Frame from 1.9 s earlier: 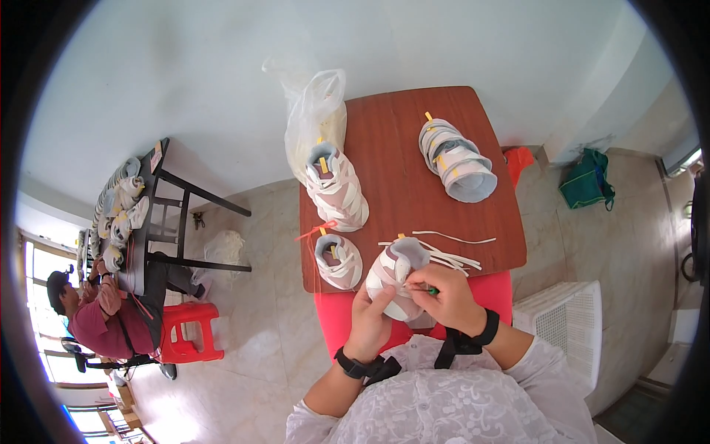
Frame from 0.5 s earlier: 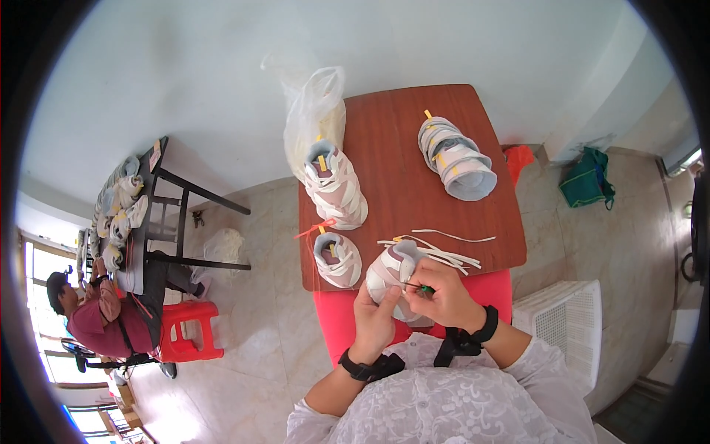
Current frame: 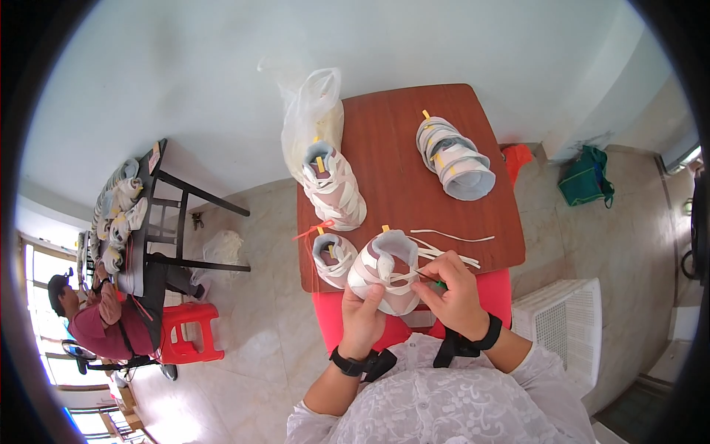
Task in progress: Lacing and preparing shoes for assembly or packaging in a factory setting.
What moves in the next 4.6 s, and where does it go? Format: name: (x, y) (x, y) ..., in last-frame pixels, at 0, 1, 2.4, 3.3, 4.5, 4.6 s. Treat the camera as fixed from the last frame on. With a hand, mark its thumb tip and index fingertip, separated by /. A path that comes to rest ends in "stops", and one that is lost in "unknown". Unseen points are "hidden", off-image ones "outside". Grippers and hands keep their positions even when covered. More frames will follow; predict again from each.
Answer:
white and pink shoe upper: (383, 272) (390, 277) (400, 295) (401, 280) (391, 283) (391, 284)
green-handled lacing awl: (435, 281) (415, 273) (426, 302) (421, 283) (431, 281) (432, 279)
white shoelace: (404, 277) (401, 283) (418, 302) (417, 294) (406, 285) (404, 287)
left hand: (377, 286)/(370, 261) (385, 287)/(387, 267) (408, 324)/(413, 300) (420, 307)/(415, 281) (395, 288)/(395, 272) (395, 290)/(394, 272)
right hand: (418, 287)/(424, 276) (413, 279)/(412, 267) (427, 312)/(429, 301) (425, 286)/(416, 270) (412, 286)/(414, 283) (412, 286)/(417, 282)

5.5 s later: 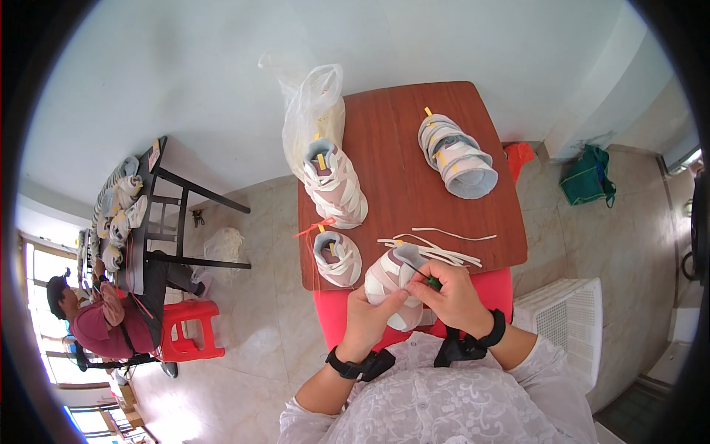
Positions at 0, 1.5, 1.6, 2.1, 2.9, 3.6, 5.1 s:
white and pink shoe upper: (394, 283) (398, 286) (398, 286) (399, 289) (381, 284) (377, 278) (391, 285)
green-handled lacing awl: (428, 280) (435, 287) (435, 287) (434, 287) (405, 296) (401, 293) (423, 265)
left hand: (401, 292)/(401, 277) (406, 298)/(406, 285) (408, 299)/(408, 286) (406, 297)/(407, 284) (385, 290)/(385, 275) (389, 294)/(386, 282) (388, 288)/(386, 268)
right hand: (410, 286)/(417, 282) (417, 293)/(426, 286) (418, 294)/(427, 288) (416, 294)/(426, 290) (418, 301)/(418, 297) (414, 304)/(413, 298) (422, 273)/(423, 266)

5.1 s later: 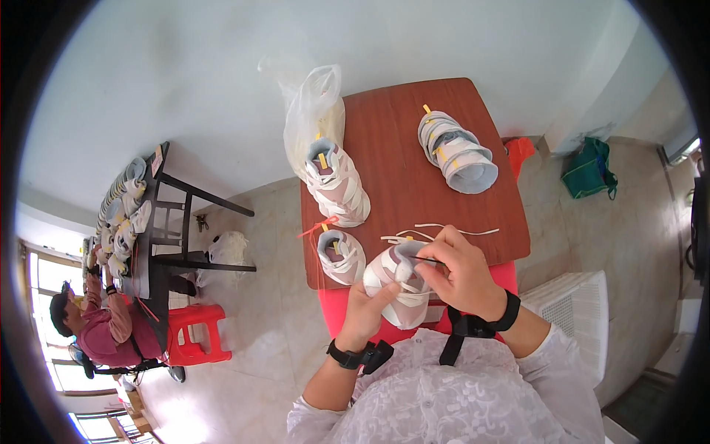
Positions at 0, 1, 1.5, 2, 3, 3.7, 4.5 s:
white and pink shoe upper: (396, 281) (397, 280) (394, 268) (396, 273) (391, 265) (391, 269) (398, 276)
green-handled lacing awl: (427, 260) (430, 277) (419, 302) (433, 301) (454, 280) (441, 285) (414, 281)
white shoelace: (413, 289) (411, 288) (409, 283) (412, 290) (415, 265) (410, 281) (412, 290)
left hand: (393, 284)/(391, 264) (397, 286)/(397, 263) (406, 293)/(398, 268) (405, 292)/(398, 268) (389, 289)/(382, 265) (396, 295)/(392, 278) (425, 304)/(411, 268)
right hand: (426, 268)/(427, 260) (420, 276)/(423, 267) (415, 291)/(418, 285) (424, 304)/(428, 295) (423, 286)/(439, 276) (428, 288)/(427, 277) (426, 281)/(424, 278)

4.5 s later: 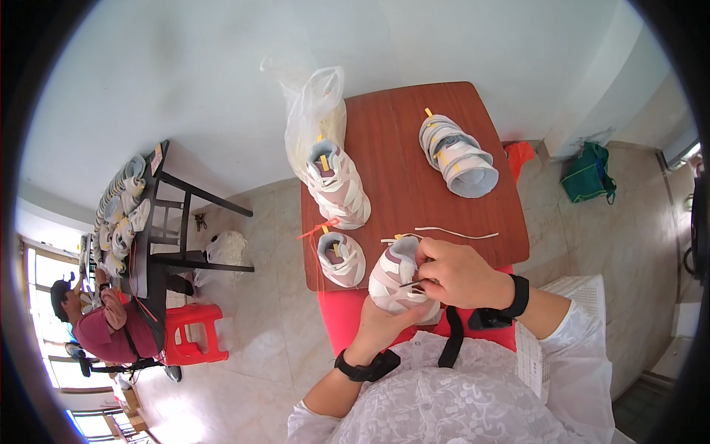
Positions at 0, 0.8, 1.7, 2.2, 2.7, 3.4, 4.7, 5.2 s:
white and pink shoe upper: (398, 279) (399, 284) (401, 276) (393, 278) (398, 286) (381, 283) (389, 281) (403, 278)
green-handled lacing awl: (414, 284) (422, 290) (426, 272) (426, 277) (427, 283) hidden (446, 282) (457, 274)
white shoelace: (412, 293) (420, 298) (415, 282) (408, 278) (403, 285) hidden (407, 284) (422, 281)
left hand: (425, 307)/(411, 271) (412, 312)/(410, 283) (415, 298)/(387, 262) (404, 294)/(382, 266) (369, 304)/(364, 255) (374, 297)/(364, 266) (376, 294)/(375, 274) (389, 296)/(386, 275)
right hand: (426, 284)/(424, 281) (425, 294)/(424, 289) (418, 288)/(424, 288) (416, 280)/(419, 279) (427, 298)/(425, 286) (416, 320)/(413, 316) (420, 285)/(420, 276) (434, 271)/(429, 272)

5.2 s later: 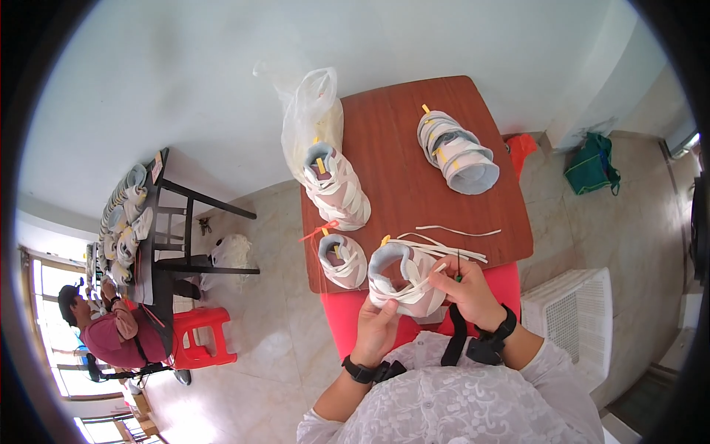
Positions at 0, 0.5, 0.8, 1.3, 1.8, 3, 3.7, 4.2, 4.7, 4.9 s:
white and pink shoe upper: (404, 280) (421, 280) (407, 258) (409, 251) (411, 259) (397, 291) (399, 283) (398, 280) (393, 268) (391, 268)
green-handled lacing awl: (458, 274) (449, 278) (443, 280) (434, 284) (443, 290) (400, 302) (400, 293) (400, 294) (402, 285) (402, 286)
white shoelace: (423, 282) (421, 284) (410, 269) (407, 269) (415, 274) (396, 295) (403, 289) (403, 289) (405, 271) (405, 274)
left hand: (390, 298)/(388, 277) (410, 297)/(408, 287) (394, 274)/(400, 262) (398, 273)/(403, 259) (410, 280)/(410, 265) (390, 308)/(392, 294) (391, 298)/(397, 288) (393, 296)/(399, 288) (395, 284)/(394, 280) (393, 286)/(390, 284)
right hand: (435, 272)/(430, 273) (434, 292)/(432, 285) (431, 278)/(425, 267) (416, 283)/(414, 271) (422, 290)/(420, 276) (418, 306)/(411, 300) (418, 297)/(418, 292) (419, 299)/(416, 294) (417, 299)/(417, 297) (412, 296)/(416, 290)

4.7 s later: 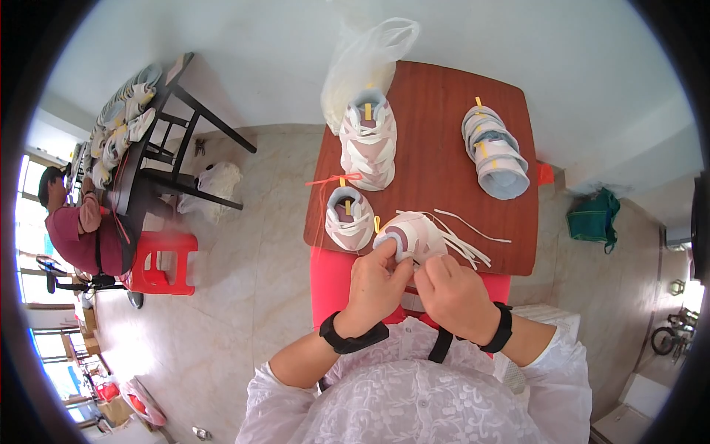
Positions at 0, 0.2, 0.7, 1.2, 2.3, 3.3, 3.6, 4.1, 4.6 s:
white and pink shoe upper: (410, 242) (408, 242) (405, 239) (404, 237) (414, 232) (411, 235) (409, 232) (405, 231) (411, 227)
green-handled lacing awl: (417, 263) (417, 263) hidden hidden hidden hidden hidden (413, 247) (419, 244)
white shoelace: (422, 250) (422, 252) (419, 247) (416, 245) (418, 249) (424, 236) (422, 234) (415, 240) (414, 237)
left hand: (407, 260)/(406, 255) (405, 261)/(402, 258) (405, 258)/(400, 259) (407, 256)/(404, 253) (409, 249)/(415, 238) (408, 249)/(403, 250) (405, 246)/(401, 250) (406, 245)/(402, 248) (409, 241)/(412, 239)
right hand: (428, 281)/(430, 279) (424, 277)/(431, 272) (422, 271)/(425, 270) (420, 271)/(424, 267) (434, 258)/(438, 255) (419, 264)/(420, 262) (415, 260)/(420, 260) (417, 249)/(421, 247) (430, 252)/(434, 249)

